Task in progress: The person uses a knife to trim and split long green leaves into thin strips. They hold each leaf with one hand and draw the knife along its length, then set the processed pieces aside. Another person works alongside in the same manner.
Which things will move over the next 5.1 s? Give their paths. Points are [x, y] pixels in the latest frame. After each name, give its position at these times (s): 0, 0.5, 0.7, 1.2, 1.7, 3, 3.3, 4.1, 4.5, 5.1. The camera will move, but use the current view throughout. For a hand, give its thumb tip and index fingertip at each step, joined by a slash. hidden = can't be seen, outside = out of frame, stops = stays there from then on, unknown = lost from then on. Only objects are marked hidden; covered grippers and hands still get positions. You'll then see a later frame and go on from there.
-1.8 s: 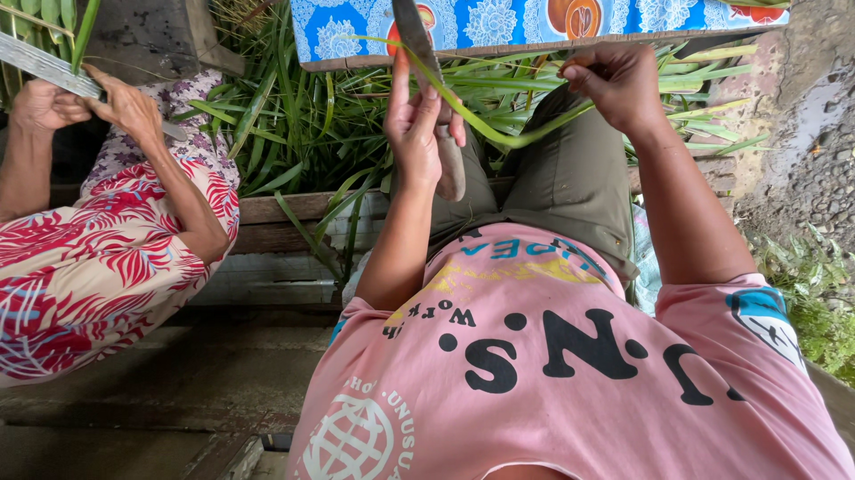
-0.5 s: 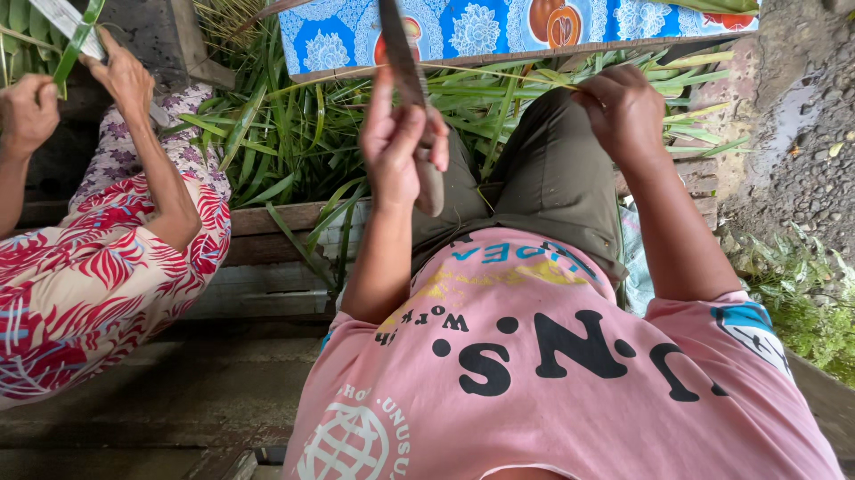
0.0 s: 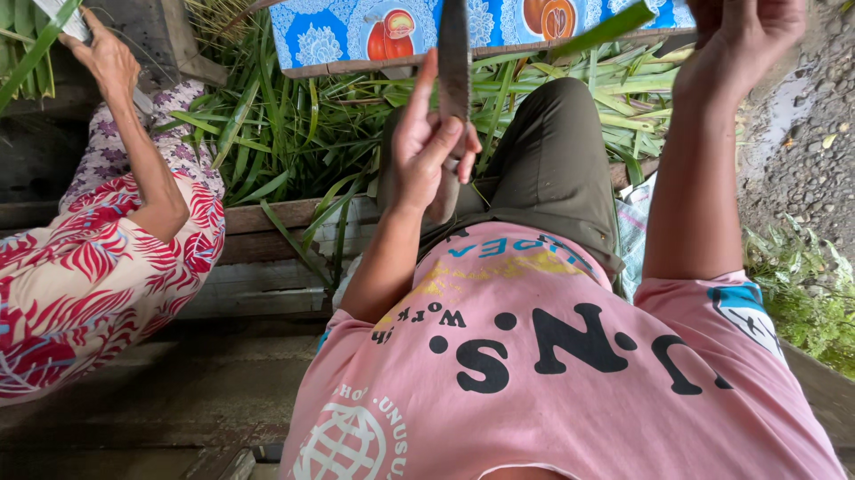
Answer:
serrated knife: [453, 104] [512, 129] [502, 122] [493, 119] [496, 127] [473, 110] [518, 128] [443, 97] [438, 92] [491, 128]
long green palm leaf: [608, 29] [465, 65] [446, 96] [442, 65] [452, 60] [519, 53] [483, 51] [475, 81] [491, 100] [523, 60]
left hand: [456, 122]/[431, 58] [509, 138]/[507, 86] [499, 128]/[500, 81] [489, 134]/[478, 87] [491, 142]/[482, 94] [469, 130]/[465, 86] [509, 142]/[511, 90] [448, 103]/[432, 60] [442, 98]/[431, 66] [486, 137]/[470, 86]
right hand: outside [603, 53]/[586, 45] [570, 81]/[554, 73] [539, 114]/[527, 112] [511, 105]/[514, 121] [572, 98]/[571, 94] [546, 99]/[538, 102] [552, 113]/[553, 119] [584, 125]/[573, 133] [546, 95]/[540, 104]

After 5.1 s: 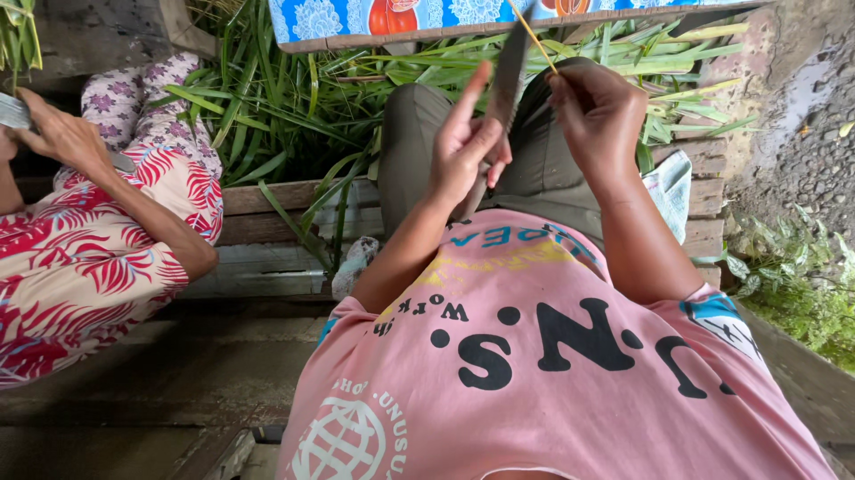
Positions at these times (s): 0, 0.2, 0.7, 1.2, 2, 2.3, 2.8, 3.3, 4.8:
serrated knife: [498, 113] [457, 95] [444, 83] [461, 90] [524, 117] [486, 96] [440, 81] [471, 103] [459, 89]
long green palm leaf: [534, 40] [508, 69] [505, 122] [534, 63] [520, 76] [532, 93] [541, 91] [513, 85] hidden
left hand: [492, 122]/[477, 67] [456, 115]/[440, 74] [443, 100]/[431, 52] [460, 106]/[451, 60] [516, 130]/[520, 74] [484, 107]/[477, 47] [443, 88]/[418, 29] [470, 115]/[454, 57] [471, 99]/[497, 89]
right hand: [558, 79]/[551, 88] [558, 77]/[554, 81] [542, 78]/[529, 88] [561, 60]/[550, 51] [544, 95]/[536, 104] [569, 121]/[560, 125] [645, 138]/[624, 130] [534, 81]/[530, 82] outside/[790, 83]

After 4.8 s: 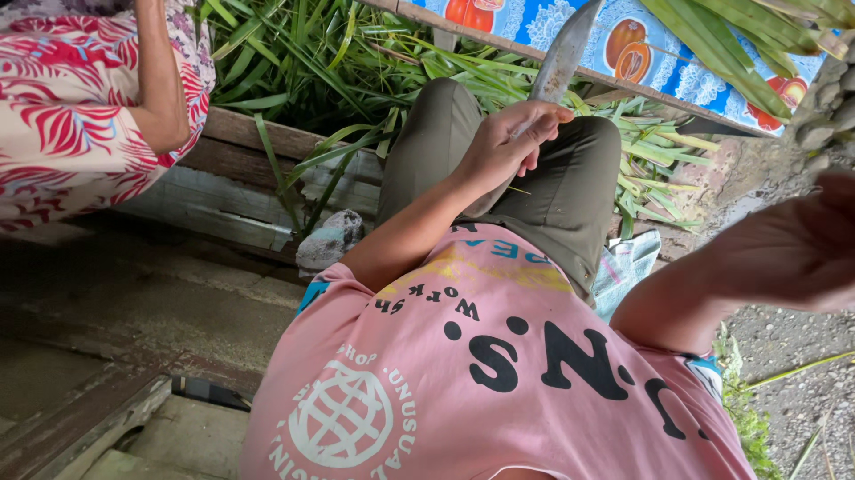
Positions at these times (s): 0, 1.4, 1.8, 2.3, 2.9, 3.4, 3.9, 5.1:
serrated knife: [538, 107] [541, 131] [543, 147] [562, 134] [554, 134] [606, 140] [647, 208] [536, 152]
long green palm leaf: hidden [523, 198] [547, 209] [632, 43] [363, 62] [357, 99] [330, 17] hidden
left hand: [552, 120]/[569, 121] [535, 185]/[557, 155] [532, 146]/[526, 137] [533, 147]/[532, 155] [359, 121]/[363, 123] [342, 200]/[344, 200] [325, 81]/[324, 78] [538, 170]/[545, 171]
right hand: outside/[828, 211] [560, 108]/[563, 101] [586, 94]/[574, 72] [613, 80]/[605, 53] [585, 81]/[570, 62] [654, 92]/[641, 71] [703, 170]/[699, 152] [646, 82]/[664, 61]

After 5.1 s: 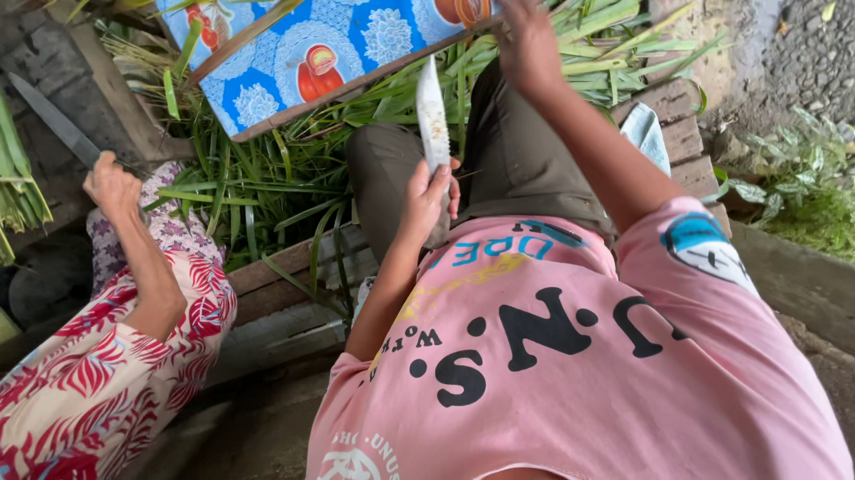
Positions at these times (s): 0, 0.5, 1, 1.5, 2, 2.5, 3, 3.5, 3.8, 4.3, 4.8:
serrated knife: [437, 153] [413, 155] [407, 163] [410, 168] [409, 164] [411, 156] [457, 157] [460, 174] [461, 182] [444, 169] [442, 191]
long green palm leaf: hidden hidden hidden [501, 56] [644, 67] [545, 57] [429, 96] [433, 112] [430, 115] [410, 108] [429, 123]
left hand: [447, 167]/[456, 163] [424, 168]/[432, 167] [418, 176]/[425, 173] [416, 172]/[419, 179] [411, 167]/[419, 179] [415, 164]/[412, 172] [449, 170]/[442, 127] [448, 190]/[457, 148] [442, 199]/[463, 158] [429, 189]/[431, 149] [430, 206]/[441, 161]

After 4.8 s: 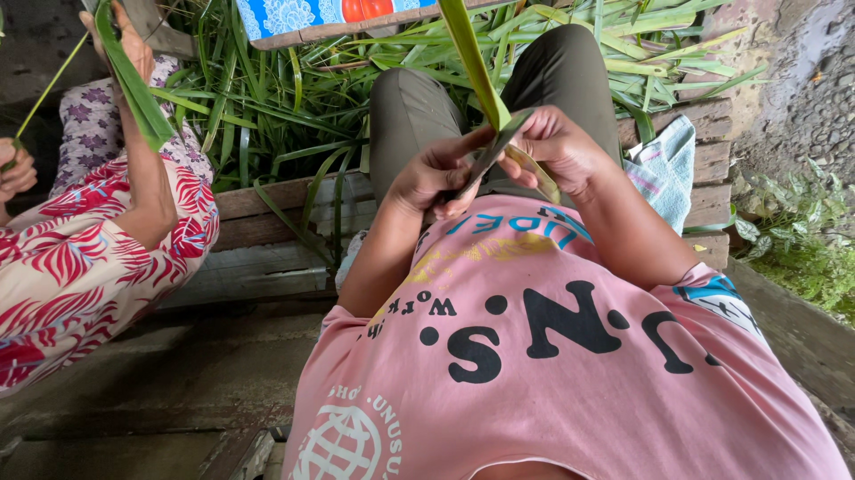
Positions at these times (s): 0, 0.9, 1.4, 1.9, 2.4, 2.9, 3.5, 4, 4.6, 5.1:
serrated knife: [484, 160] [460, 83] [502, 108] [472, 85] [475, 76] [520, 119] [425, 78] [493, 94] [426, 77] [410, 77]
long green palm leaf: [481, 80] [470, 65] [487, 58] [499, 73] [500, 64] [503, 58] [481, 59] [492, 57] [476, 63] [456, 51]
left hand: [468, 175]/[488, 126] [457, 109]/[460, 69] [496, 126]/[501, 85] [471, 99]/[469, 57] [477, 93]/[456, 54] [515, 135]/[508, 76] [428, 89]/[406, 38] [490, 115]/[475, 60] [428, 90]/[398, 40] [413, 94]/[385, 40]
right hand: [505, 149]/[500, 147] [523, 130]/[526, 137] [522, 103]/[526, 114] [559, 124]/[564, 138] [551, 114]/[546, 103] [541, 94]/[530, 82] [591, 114]/[570, 118] [503, 62]/[495, 67] [519, 94]/[503, 92] [474, 68]/[479, 80]

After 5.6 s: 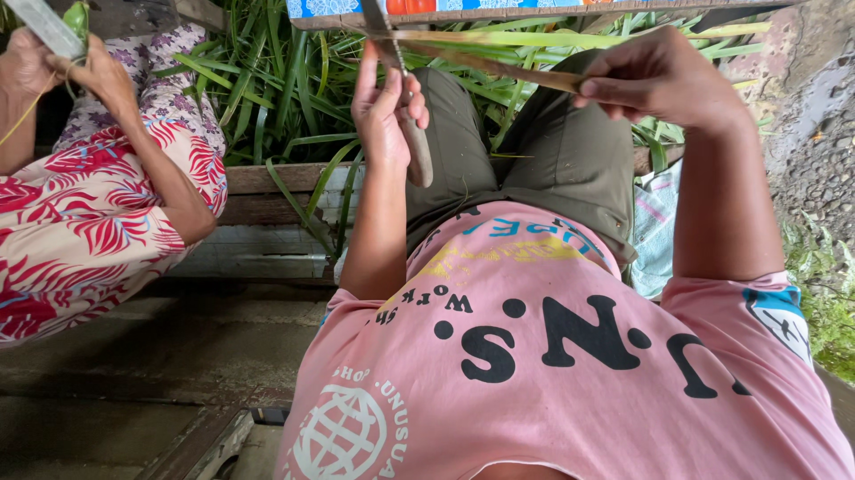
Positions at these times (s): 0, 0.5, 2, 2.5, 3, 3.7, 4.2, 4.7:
serrated knife: [398, 80] [514, 127] [451, 96] [448, 95] [442, 88] [442, 89] [516, 131] [524, 145]
long green palm leaf: [508, 69] [495, 69] [543, 83] [545, 82] [548, 73] [515, 63] [494, 53] [436, 55]
left hand: [397, 74]/[371, 38] [503, 144]/[491, 83] [455, 86]/[453, 91] [450, 82]/[448, 87] [448, 80]/[440, 89] [443, 103]/[433, 47] [513, 145]/[512, 93] [516, 156]/[527, 103]
right hand: [579, 91]/[577, 100] [543, 87]/[537, 94] unknown

